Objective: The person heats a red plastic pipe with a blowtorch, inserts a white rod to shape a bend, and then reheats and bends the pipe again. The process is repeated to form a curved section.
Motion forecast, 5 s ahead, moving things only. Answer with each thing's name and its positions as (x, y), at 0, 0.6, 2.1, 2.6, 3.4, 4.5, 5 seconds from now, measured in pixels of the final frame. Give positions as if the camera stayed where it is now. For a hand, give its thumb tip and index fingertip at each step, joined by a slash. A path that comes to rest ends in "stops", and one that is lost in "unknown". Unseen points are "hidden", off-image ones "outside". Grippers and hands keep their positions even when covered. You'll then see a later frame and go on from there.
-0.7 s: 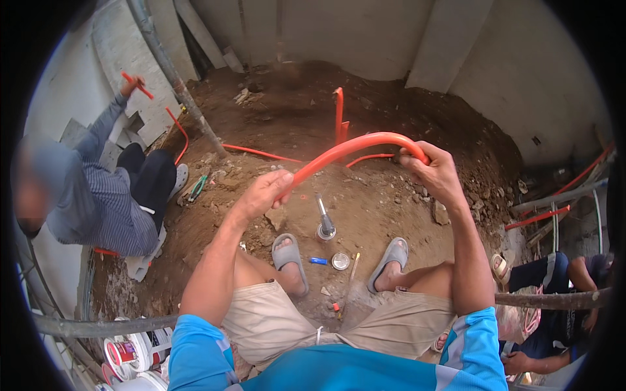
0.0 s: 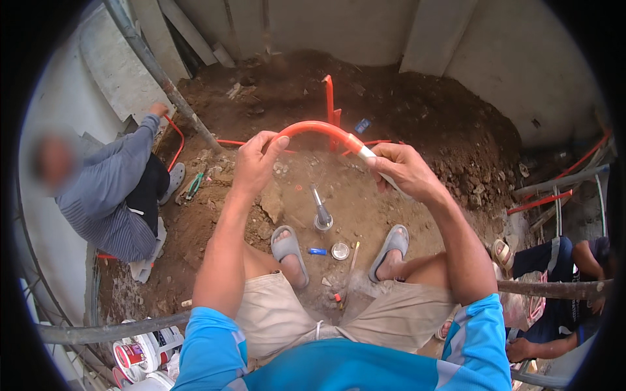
curved red plastic pipe: (308, 126) (263, 125) (244, 95) (248, 82) (245, 93) (242, 78) (246, 79)
white rod: (383, 173) (325, 160) (308, 171) (301, 184) (313, 180) (303, 197) (306, 173)
left hand: (285, 139)/(281, 143) (257, 122)/(280, 120) (233, 109)/(255, 114) (226, 108)/(244, 118) (227, 107)/(255, 114) (225, 111)/(247, 121) (229, 110)/(253, 117)
right hand: (367, 162)/(366, 169) (319, 169)/(330, 159) (309, 184)/(316, 182) (300, 168)/(288, 200) (316, 164)/(295, 187) (297, 176)/(286, 205) (296, 185)/(314, 180)

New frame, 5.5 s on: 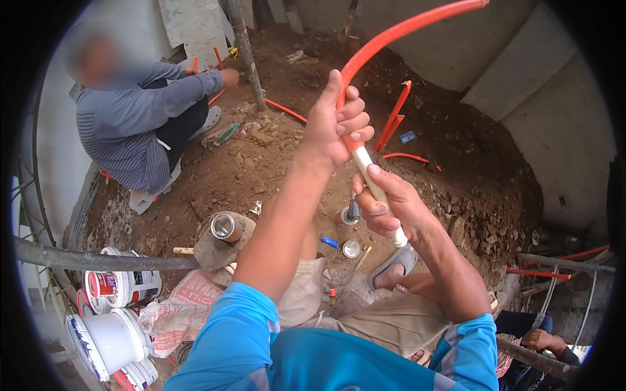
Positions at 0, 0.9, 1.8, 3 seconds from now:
curved red plastic pipe: (368, 52) (279, 73) (243, 96) hidden
white rod: (378, 191) (394, 184) (404, 197) (431, 157)
left hand: (327, 70)/(352, 93) (279, 78)/(290, 89) (258, 101)/(261, 105) (386, 119)/(383, 117)
right hand: (374, 165)/(356, 190) (389, 195)/(402, 189) (401, 208)/(413, 202) (429, 137)/(422, 143)

